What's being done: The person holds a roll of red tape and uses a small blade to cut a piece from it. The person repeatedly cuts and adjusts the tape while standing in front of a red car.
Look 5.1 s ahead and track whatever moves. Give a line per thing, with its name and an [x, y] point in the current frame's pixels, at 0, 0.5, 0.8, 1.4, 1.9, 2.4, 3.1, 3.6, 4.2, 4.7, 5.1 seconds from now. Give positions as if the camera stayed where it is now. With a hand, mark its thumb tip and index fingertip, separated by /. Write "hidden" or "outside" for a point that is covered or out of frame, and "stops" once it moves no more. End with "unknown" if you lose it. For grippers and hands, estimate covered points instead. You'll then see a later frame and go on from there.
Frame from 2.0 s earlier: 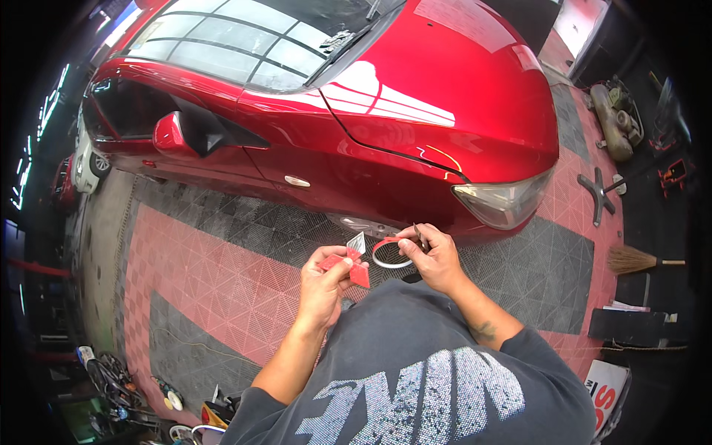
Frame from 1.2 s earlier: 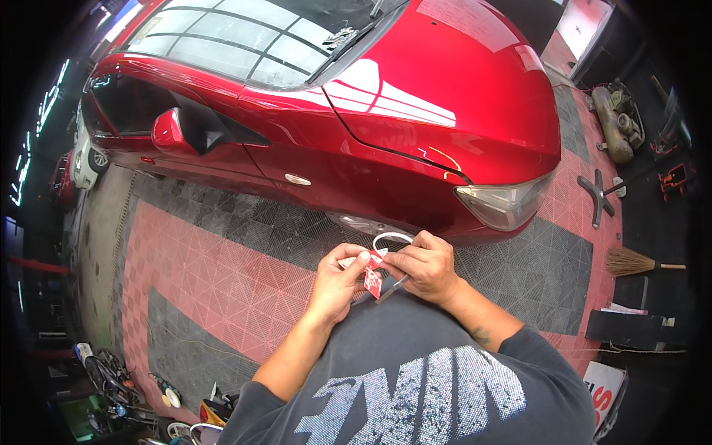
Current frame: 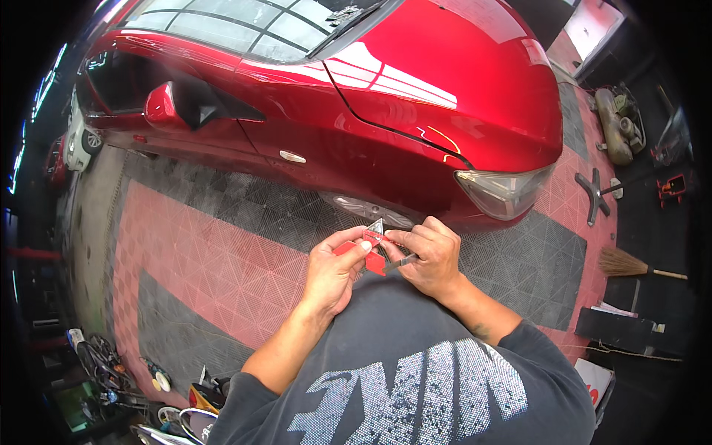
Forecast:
three-diamond car emblem with red tape: [368, 246] [367, 242] [366, 241] [365, 240] [363, 242] [368, 256] [361, 263] [367, 269] [367, 263] [369, 258] [362, 247]
roll of red tape: [388, 240] [384, 239] [385, 239] hidden hidden hidden [394, 252] [394, 259] [405, 253] [406, 248] [392, 245]
small metal blade: [403, 261] [401, 260] [399, 260] [397, 259] [394, 261] [391, 278] [408, 264] [409, 272] [419, 263] [417, 257] [418, 250]
left hand: [365, 242]/[365, 230] [363, 238]/[362, 228] [362, 238]/[362, 228] [362, 234]/[360, 228] [365, 234]/[357, 222] [365, 255]/[371, 249] [360, 244]/[368, 249] [371, 259]/[371, 262] [363, 254]/[368, 251] [362, 249]/[368, 248] [348, 236]/[358, 235]
right hand: [389, 244]/[394, 233] [383, 244]/[389, 233] [382, 245]/[387, 233] [381, 244]/[387, 232] [380, 245]/[385, 234] [382, 255]/[385, 244] [383, 262]/[384, 242] [388, 267]/[388, 250] [393, 260]/[396, 246] [392, 253]/[395, 241] [394, 253]/[392, 230]

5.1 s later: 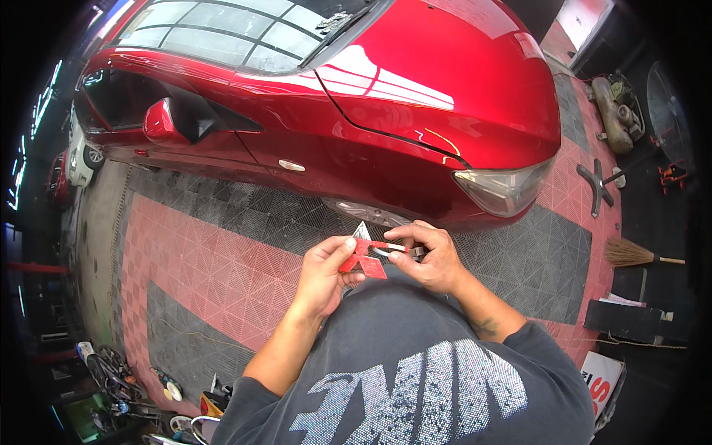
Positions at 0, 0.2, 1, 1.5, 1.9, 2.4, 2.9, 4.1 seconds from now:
three-diamond car emblem with red tape: [362, 253] [359, 244] [347, 236] [347, 238] [351, 241] [352, 251] [358, 260] [359, 268]
roll of red tape: [392, 249] [388, 245] [364, 264] [351, 266] [346, 272] [348, 283] [350, 290] [349, 291]
small metal blade: [417, 253] [415, 254] [378, 261] [404, 249] [383, 229] [387, 242] [371, 262] [379, 270]
left hand: [348, 242]/[358, 240] [344, 239]/[349, 227] [338, 240]/[354, 240] [349, 242]/[354, 243] [344, 243]/[352, 248] [348, 252]/[356, 263] [353, 259]/[360, 270] [356, 266]/[360, 276]
right hand: [394, 257]/[390, 235] [393, 259]/[387, 231] [365, 282]/[369, 263] [392, 260]/[397, 243] [398, 243]/[393, 242] [399, 252]/[390, 254] [388, 267]/[384, 265] [391, 266]/[384, 268]

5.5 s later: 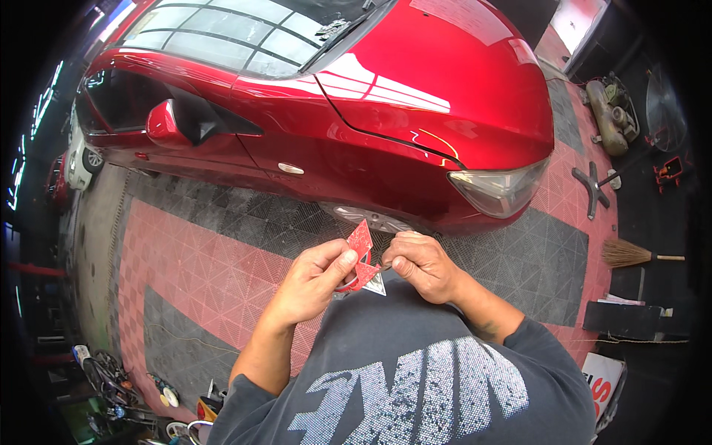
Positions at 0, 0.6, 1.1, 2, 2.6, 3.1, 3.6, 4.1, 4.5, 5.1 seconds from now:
three-diamond car emblem with red tape: [362, 260] [357, 249] [354, 230] [355, 237] [342, 231] [349, 229] [344, 222] [349, 223] [351, 227] [336, 222]
roll of red tape: [348, 284] [346, 273] [364, 257] [376, 261] [362, 257] [361, 259] [351, 249] [354, 246] [352, 255] [350, 268]
small metal blade: [380, 269] [388, 249] [405, 219] [403, 227] [390, 218] [374, 239] [380, 248] [369, 245] [362, 245] [378, 229]
left hand: [355, 253]/[355, 272] [348, 240]/[351, 261] [354, 234]/[361, 240] [351, 235]/[364, 234] [333, 232]/[350, 234] [342, 230]/[352, 240] [340, 229]/[338, 236] [344, 231]/[342, 234] [345, 234]/[344, 234] [331, 225]/[337, 232]
right hand: [391, 263]/[388, 264] [398, 245]/[395, 250] [381, 233]/[380, 239] [384, 241]/[384, 257] [391, 236]/[386, 231] [384, 249]/[381, 244] [390, 259]/[385, 244] [391, 261]/[385, 247] [381, 263]/[377, 251] [388, 241]/[386, 235]

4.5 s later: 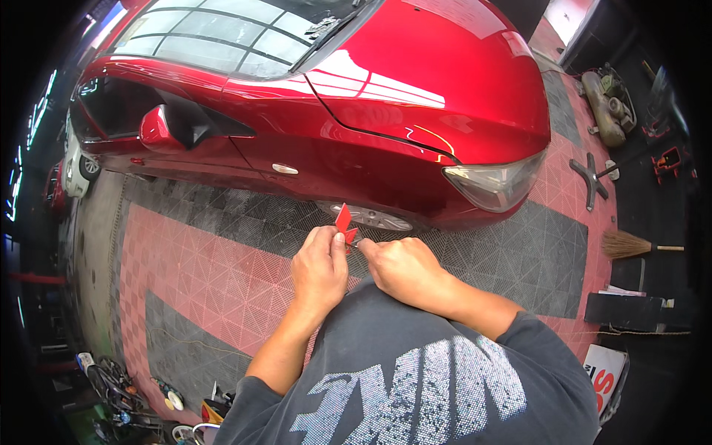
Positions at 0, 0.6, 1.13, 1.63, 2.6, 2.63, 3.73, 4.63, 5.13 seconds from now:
three-diamond car emblem with red tape: [345, 227] [329, 222] [339, 226] [323, 223] [356, 256] [354, 255] [358, 250] [354, 237] [351, 238]
roll of red tape: [347, 256] [345, 268] [357, 274] [344, 263] [370, 286] [370, 289] [376, 288] [373, 276] [371, 273]
small metal blade: [356, 245] [372, 229] [360, 230] [391, 205] [388, 229] [390, 223] [361, 244] [358, 230] [368, 207]
left hand: [339, 234]/[338, 234] [324, 225]/[331, 232] [336, 229]/[343, 235] [323, 227]/[330, 233] [350, 255]/[359, 248] [349, 254]/[358, 248] [350, 248]/[352, 241] [343, 238]/[343, 229] [348, 238]/[347, 227]
right hand: [376, 262]/[372, 250] [382, 240]/[380, 234] [373, 240]/[370, 235] [401, 216]/[399, 215] [374, 241]/[379, 248] [377, 236]/[380, 243] [370, 244]/[372, 238] [366, 234]/[369, 229] [378, 210]/[375, 217]

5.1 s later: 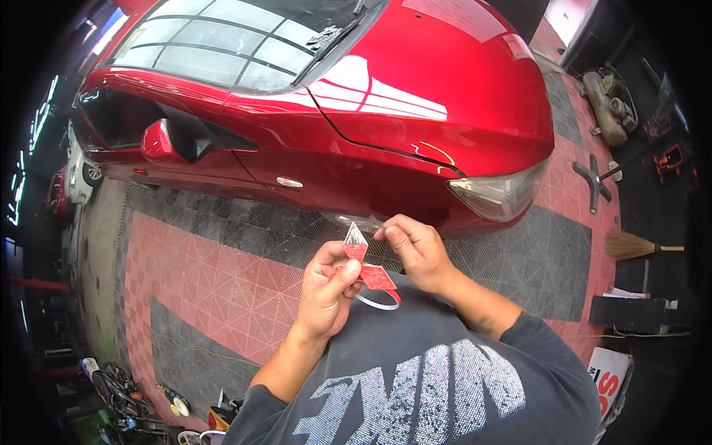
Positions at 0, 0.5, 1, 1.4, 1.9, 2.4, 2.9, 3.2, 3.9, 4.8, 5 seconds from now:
three-diamond car emblem with red tape: [357, 260] [368, 260] [397, 251] [423, 263] [404, 318] [423, 403] [436, 392] [400, 422] [395, 430] [407, 427] [413, 430]
roll of red tape: [377, 295] [374, 285] [389, 273] [423, 288] [436, 310] [423, 390] [444, 386] [438, 370] [434, 392] [436, 401] [441, 402]
small metal blade: [374, 228] [405, 229] [421, 215] [430, 230] [472, 286] [459, 344] [451, 342] [447, 341] [431, 369] [451, 373] [465, 376]
left hand: [355, 261]/[353, 249] [371, 262]/[369, 251] [392, 243]/[394, 241] [417, 259]/[417, 258] [386, 316]/[399, 309] [405, 408]/[417, 399] [427, 408]/[429, 400] [399, 425]/[397, 417] [396, 431]/[385, 431] [408, 431]/[382, 423] [422, 425]/[389, 425]
right hand: [384, 231]/[381, 237] [379, 245]/[379, 249] [402, 233]/[408, 242] [422, 251]/[425, 254] [452, 303]/[451, 292] [445, 381]/[436, 357] [435, 374]/[436, 369] [437, 356]/[436, 356] [424, 383]/[420, 381] [436, 400]/[428, 392] [444, 401]/[437, 393]

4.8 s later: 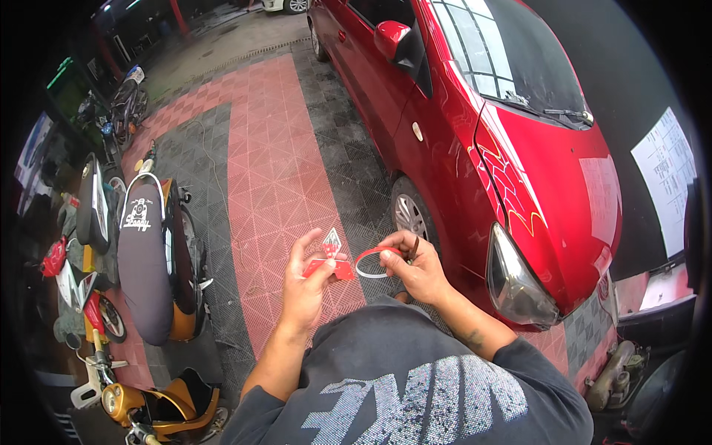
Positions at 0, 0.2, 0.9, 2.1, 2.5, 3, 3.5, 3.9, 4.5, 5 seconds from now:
three-diamond car emblem with red tape: [330, 260] [338, 257] [360, 265] [364, 263] [372, 264] [379, 265] [389, 268] [388, 265] [385, 258] [384, 259]
roll of red tape: [376, 263] [380, 265] [387, 288] [396, 272] [411, 257] [408, 260] [416, 265] [415, 263] [412, 258] [412, 255]
small metal blade: [415, 247] [419, 261] [406, 269] [410, 273] [425, 265] [418, 269] [427, 273] [426, 272] [423, 266] [421, 260]
left hand: [331, 259]/[324, 234] [349, 261]/[337, 228] [368, 273]/[361, 243] [369, 263]/[364, 243] [360, 252]/[372, 250] [367, 255]/[376, 248] [384, 260]/[386, 248] [383, 257]/[385, 247] [380, 250]/[382, 242] [373, 247]/[381, 241]
right hand: [382, 255]/[381, 249] [384, 263]/[386, 255] [377, 276]/[380, 271] [389, 275]/[391, 266] [400, 259]/[405, 251] [396, 260]/[401, 251] [404, 265]/[409, 255] [402, 263]/[407, 252] [397, 257]/[403, 248] [396, 255]/[402, 245]

